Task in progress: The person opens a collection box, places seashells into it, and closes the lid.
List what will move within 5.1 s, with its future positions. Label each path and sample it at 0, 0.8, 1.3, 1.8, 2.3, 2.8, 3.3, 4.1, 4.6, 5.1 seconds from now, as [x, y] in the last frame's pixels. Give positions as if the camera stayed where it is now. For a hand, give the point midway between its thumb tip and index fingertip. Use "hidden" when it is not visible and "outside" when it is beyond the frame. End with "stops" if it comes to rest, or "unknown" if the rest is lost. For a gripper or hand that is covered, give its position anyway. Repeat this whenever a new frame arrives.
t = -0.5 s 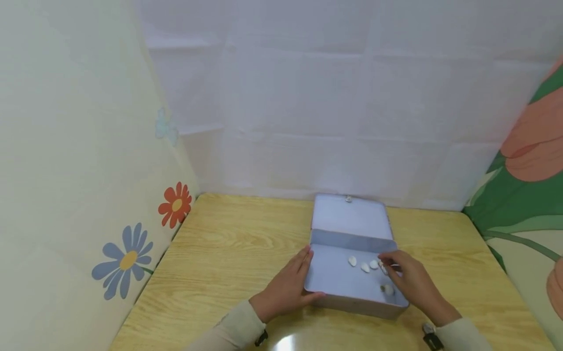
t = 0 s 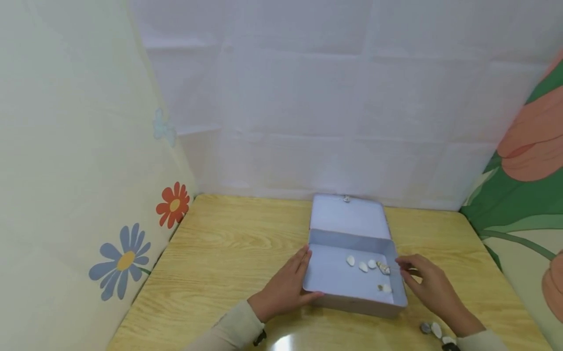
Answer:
white oval seashell: [436, 330] [436, 330] [436, 327] [435, 326] [427, 300] [396, 271] [381, 265] stops
right hand: [378, 264] [402, 303] [408, 322] [410, 324] [402, 299] [375, 267] [360, 264] stops

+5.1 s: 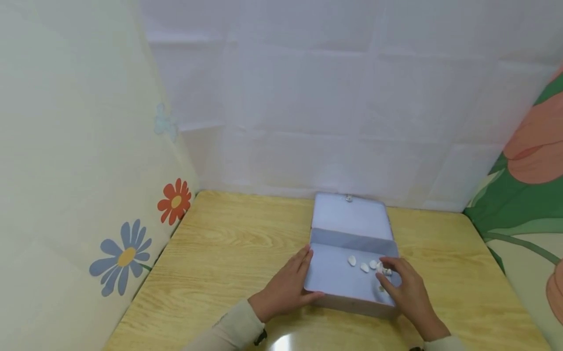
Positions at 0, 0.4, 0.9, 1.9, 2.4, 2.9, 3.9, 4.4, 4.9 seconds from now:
white oval seashell: [379, 267] [362, 281] stops
round blue-grey seashell: [426, 330] [426, 330] [426, 330] [426, 330] [426, 330] [426, 326] [420, 281] [390, 262] [381, 262]
right hand: [359, 265] [359, 265] [360, 265] [395, 300] [401, 318] [400, 320] [396, 278] [369, 259] [361, 259]

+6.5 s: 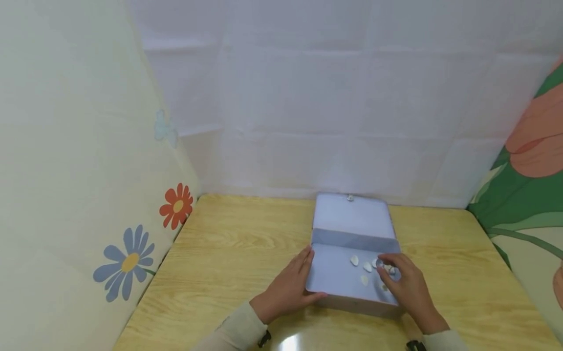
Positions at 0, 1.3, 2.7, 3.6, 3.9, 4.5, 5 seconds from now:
round blue-grey seashell: [379, 263] [373, 275] stops
right hand: [359, 261] [362, 258] [421, 318] [424, 333] [424, 334] [425, 336] [421, 327]

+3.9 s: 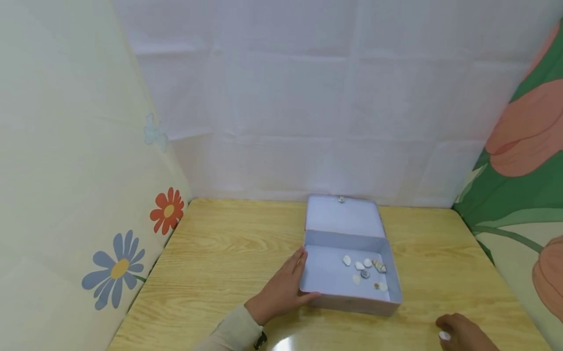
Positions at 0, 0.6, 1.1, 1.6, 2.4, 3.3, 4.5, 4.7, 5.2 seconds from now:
white oval seashell: [444, 335] [445, 335] [440, 327] [427, 282] [379, 259] [373, 261] [357, 273] stops
right hand: [415, 330] [416, 332] [412, 324] [399, 283] [358, 259] [352, 260] [352, 260] [356, 258] [373, 228]

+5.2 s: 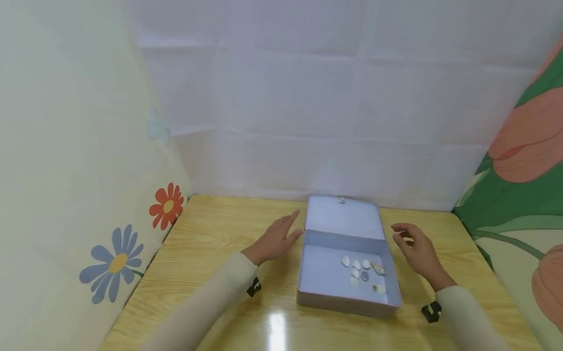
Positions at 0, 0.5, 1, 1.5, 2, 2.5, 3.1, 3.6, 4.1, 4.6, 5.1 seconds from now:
lavender hinged box lid: [344, 217] [344, 217] [344, 217] [345, 218] [345, 218] [345, 216] [346, 210] [349, 209] [352, 208] [355, 209] [356, 210]
left hand: [283, 220] [285, 208] [287, 208] [291, 209] [292, 213] [292, 213] [292, 209] [292, 210] [293, 209] [294, 205] [295, 198]
right hand: [372, 229] [365, 219] [363, 219] [364, 220] [362, 220] [363, 219] [367, 215] [369, 215] [372, 217] [375, 219] [382, 212]

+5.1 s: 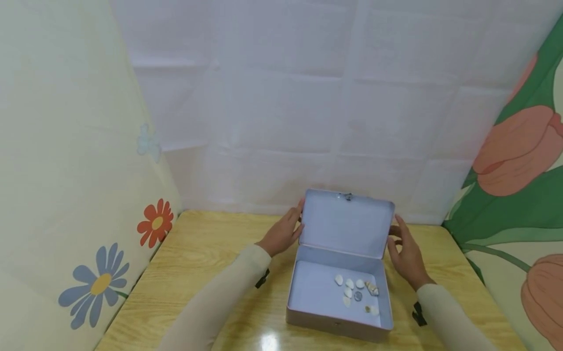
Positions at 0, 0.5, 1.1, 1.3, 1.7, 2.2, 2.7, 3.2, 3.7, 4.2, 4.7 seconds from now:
right hand: [372, 225] [375, 218] [376, 214] [376, 215] [374, 212] [337, 212] [335, 209] [330, 208] [330, 213] [330, 219] [330, 221]

